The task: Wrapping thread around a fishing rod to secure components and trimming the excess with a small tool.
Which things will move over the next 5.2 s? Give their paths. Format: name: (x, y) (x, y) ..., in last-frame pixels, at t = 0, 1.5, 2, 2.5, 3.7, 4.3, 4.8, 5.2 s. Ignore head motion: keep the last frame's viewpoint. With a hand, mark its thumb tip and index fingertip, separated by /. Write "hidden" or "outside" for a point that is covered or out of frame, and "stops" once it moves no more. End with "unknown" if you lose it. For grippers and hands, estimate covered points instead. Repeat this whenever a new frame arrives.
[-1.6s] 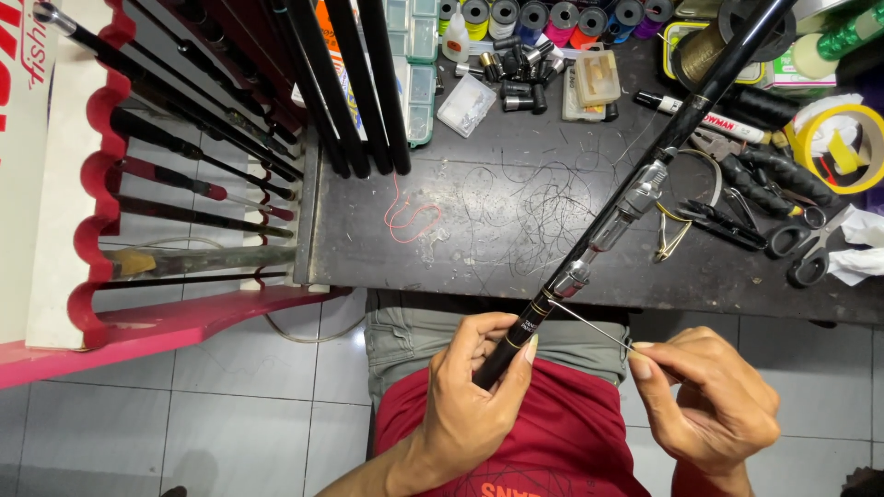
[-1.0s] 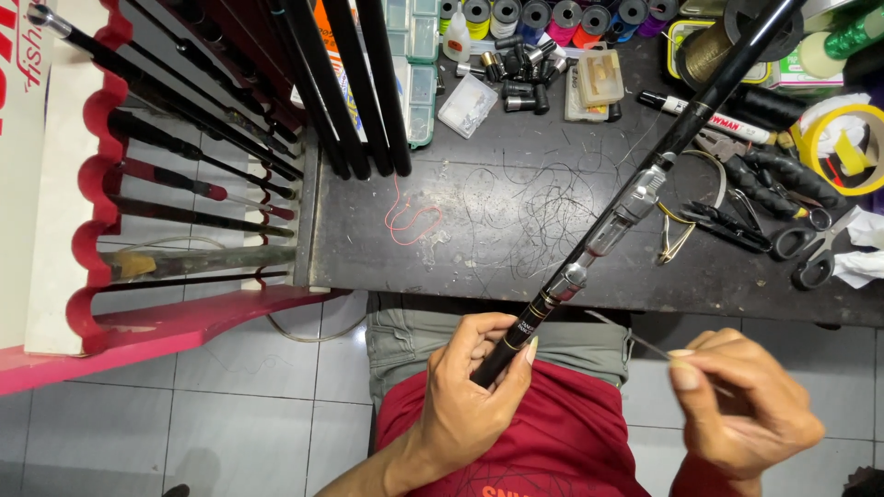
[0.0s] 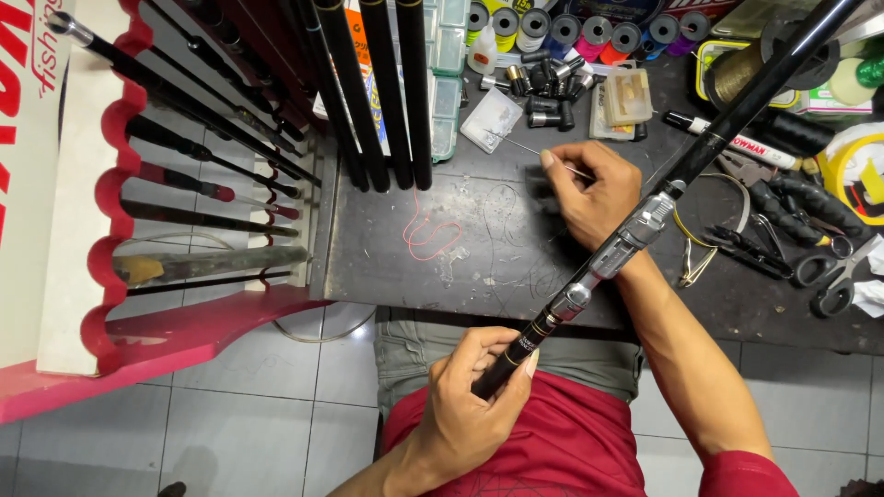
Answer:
black fishing rod with silver reel seat: (677, 182) (706, 194) (706, 199) (699, 195) (704, 188) (714, 196) (692, 199) (683, 200)
thin metal needle tool: (550, 157) (744, 354) (747, 367) (732, 384) (633, 369) (687, 365) (569, 176) (551, 158)
left hand: (534, 362)/(520, 342) (563, 364)/(570, 354) (561, 358)/(560, 373) (554, 353)/(536, 384) (570, 359)/(559, 369) (551, 355)/(529, 345) (543, 366)/(530, 348) (543, 363)/(534, 347)
right hand: (548, 155)/(549, 163) (760, 365)/(763, 363) (764, 376)/(774, 375) (755, 392)/(756, 391) (656, 383)/(663, 381) (711, 375)/(713, 374) (584, 182)/(582, 190) (539, 152)/(542, 161)

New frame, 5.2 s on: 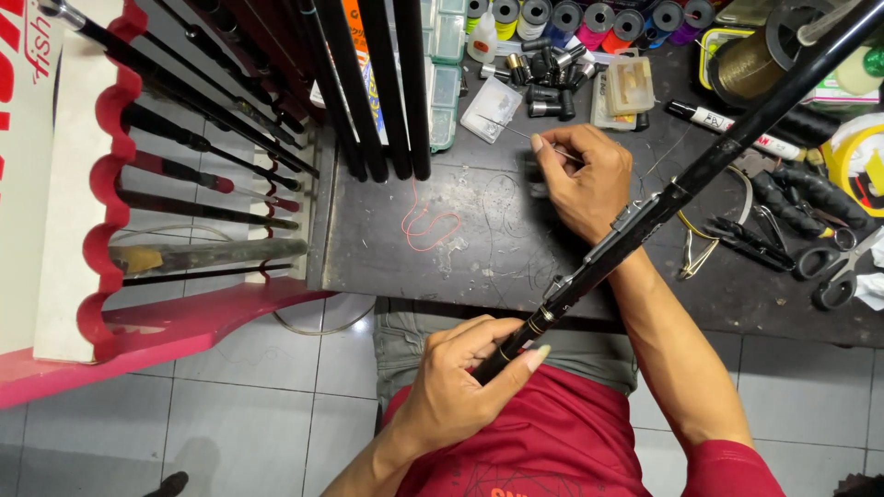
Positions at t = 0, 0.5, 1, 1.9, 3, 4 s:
black fishing rod with silver reel seat: (682, 186) (677, 180) (701, 184) (710, 186) (684, 221) (629, 217)
thin metal needle tool: (550, 146) (550, 151) (688, 317) (634, 368) (601, 220) (540, 136)
left hand: (539, 352)/(531, 335) (535, 345)/(535, 338) (549, 350)/(548, 343) (554, 356)/(555, 346) (528, 360)/(522, 356) (503, 350)/(501, 345)
right hand: (538, 140)/(541, 150) (550, 146)/(552, 157) (708, 324)/(708, 335) (659, 384)/(667, 377) (605, 222)/(609, 224) (558, 144)/(563, 148)

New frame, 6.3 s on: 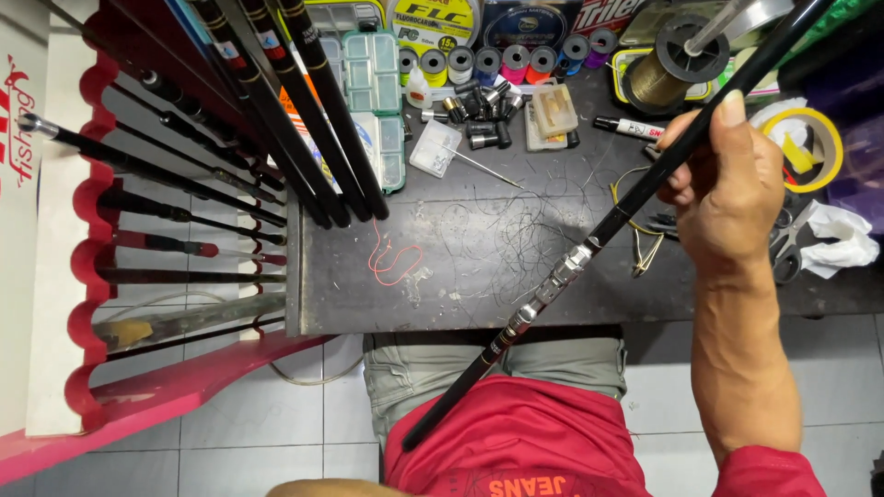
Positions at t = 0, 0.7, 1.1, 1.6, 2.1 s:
black fishing rod with silver reel seat: (599, 236) (584, 270) (574, 272) (538, 255) (543, 219)
left hand: outside (574, 329)/(570, 296) (571, 325)/(560, 301) (541, 310)/(527, 285) (551, 269)/(530, 252)
right hand: (736, 99)/(665, 143) (756, 117)/(658, 152) (759, 161)/(654, 140) (588, 298)/(598, 267) (561, 323)/(574, 288)

